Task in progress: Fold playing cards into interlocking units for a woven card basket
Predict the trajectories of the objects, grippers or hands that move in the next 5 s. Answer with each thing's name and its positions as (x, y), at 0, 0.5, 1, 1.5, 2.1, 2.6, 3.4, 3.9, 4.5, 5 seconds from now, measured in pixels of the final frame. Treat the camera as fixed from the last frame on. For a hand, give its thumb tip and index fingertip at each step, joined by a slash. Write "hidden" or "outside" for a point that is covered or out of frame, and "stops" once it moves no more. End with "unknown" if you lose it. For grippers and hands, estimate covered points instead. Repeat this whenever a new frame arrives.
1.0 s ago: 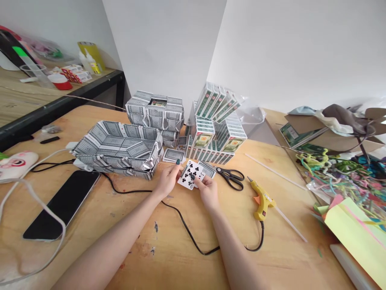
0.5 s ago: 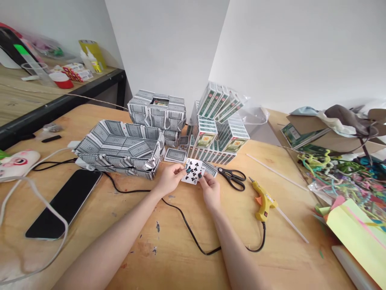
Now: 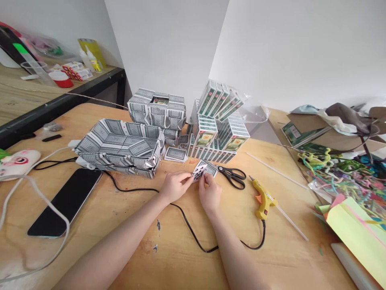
left hand: (193, 178)/(193, 181) (188, 173)/(187, 179) (189, 175)/(188, 179) (191, 178)/(191, 184) (186, 173)/(186, 176) (193, 180)/(191, 183) (192, 176)/(190, 180) (195, 176)/(191, 179) (196, 180)/(194, 181) (189, 176)/(186, 182)
right hand: (203, 177)/(201, 177) (199, 178)/(200, 173) (203, 179)/(201, 183) (207, 177)/(205, 187) (202, 177)/(199, 184) (203, 178)/(200, 182) (202, 177)/(201, 179) (205, 171)/(196, 171) (205, 172)/(201, 184) (199, 175)/(197, 183)

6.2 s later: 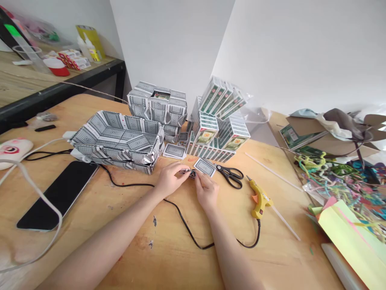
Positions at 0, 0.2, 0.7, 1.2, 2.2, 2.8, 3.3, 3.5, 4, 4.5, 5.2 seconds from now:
left hand: (189, 172)/(191, 171) (189, 173)/(191, 172) (186, 175)/(192, 170) (189, 175)/(193, 172) (186, 171)/(190, 170) (182, 170)/(190, 167) (188, 173)/(190, 171) (188, 173)/(190, 171) (185, 174)/(190, 171) (184, 174)/(189, 170) (191, 174)/(189, 156)
right hand: (198, 176)/(193, 171) (197, 177)/(192, 171) (197, 176)/(193, 170) (199, 175)/(194, 172) (198, 179)/(194, 171) (198, 176)/(197, 174) (197, 175)/(196, 177) (197, 176)/(196, 178) (197, 178)/(197, 177) (197, 177)/(197, 176) (207, 171)/(205, 174)

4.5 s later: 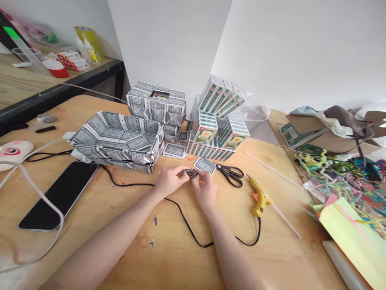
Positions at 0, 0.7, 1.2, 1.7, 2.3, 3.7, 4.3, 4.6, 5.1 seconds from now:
nine of clubs playing card: (192, 173) (195, 169) (192, 174) (190, 174) (190, 175) (188, 181) (188, 181) (186, 177) (183, 178)
left hand: (184, 173)/(189, 169) (191, 173)/(189, 155) (188, 171)/(185, 171) (187, 168)/(190, 165) (187, 169)/(190, 166) (185, 171)/(189, 172) (189, 170)/(191, 168) stops
right hand: (197, 177)/(197, 175) (207, 170)/(205, 173) (199, 173)/(202, 166) (197, 173)/(199, 170) (198, 173)/(198, 169) (201, 170)/(193, 172) (196, 172)/(193, 174) (194, 173)/(191, 172) (188, 176)/(183, 174)

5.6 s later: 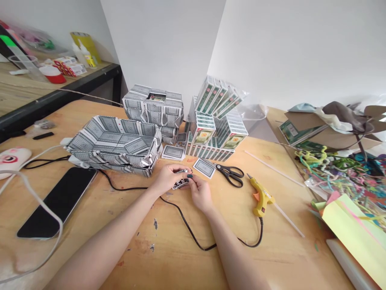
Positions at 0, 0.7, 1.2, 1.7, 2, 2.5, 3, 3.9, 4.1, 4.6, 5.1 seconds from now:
nine of clubs playing card: (182, 181) (181, 183) (184, 174) (183, 176) (183, 174) (184, 178) (183, 180) (194, 182) (194, 183) (196, 185) (194, 187)
left hand: (189, 174)/(191, 172) (189, 174)/(190, 172) (186, 169)/(184, 165) (187, 170)/(187, 168) (192, 174)/(190, 170) (191, 174)/(191, 171) (190, 172)/(188, 170) (191, 175)/(191, 176) (190, 176)/(191, 179) (192, 177)/(191, 180) (192, 177)/(186, 184)
right hand: (188, 178)/(183, 180) (186, 179)/(184, 182) (193, 175)/(190, 174) (192, 176)/(191, 177) (190, 177)/(190, 179) (189, 178)/(190, 180) (187, 179)/(185, 180) (198, 173)/(196, 174) (197, 174)/(197, 177) (203, 171)/(199, 176) (197, 173)/(196, 178)

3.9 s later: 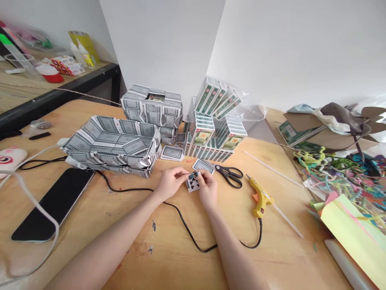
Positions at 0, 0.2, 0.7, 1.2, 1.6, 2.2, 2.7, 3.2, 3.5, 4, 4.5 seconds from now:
nine of clubs playing card: (193, 183) (193, 184) (195, 186) (193, 188) (194, 186) (188, 189) (190, 182) (180, 183) (182, 186) (183, 185) (181, 182)
left hand: (190, 176)/(190, 177) (189, 177)/(190, 180) (191, 178)/(190, 181) (191, 178)/(185, 185) (190, 177)/(185, 185) (189, 179)/(179, 187) (188, 173)/(184, 181) (183, 171)/(180, 176) (186, 173)/(182, 179) (184, 174)/(182, 180) (184, 173)/(183, 175)
right hand: (197, 174)/(196, 175) (197, 175)/(196, 178) (202, 172)/(198, 177) (196, 173)/(195, 179) (196, 177)/(196, 178) (189, 182)/(191, 182) (195, 175)/(195, 177) (190, 177)/(187, 177) (188, 177)/(186, 181) (188, 182)/(185, 180) (192, 180)/(188, 177)

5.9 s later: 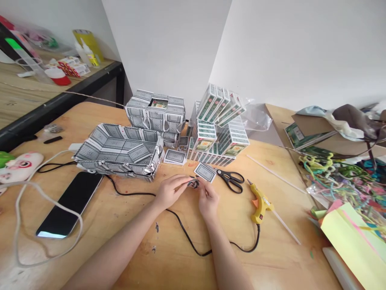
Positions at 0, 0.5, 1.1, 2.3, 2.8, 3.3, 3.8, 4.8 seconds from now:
left hand: (186, 185)/(192, 180) (184, 179)/(187, 172) (185, 179)/(190, 178) (189, 186)/(190, 184) (187, 186)/(183, 186) (191, 181)/(187, 182) (195, 188)/(194, 177) (188, 182)/(190, 180)

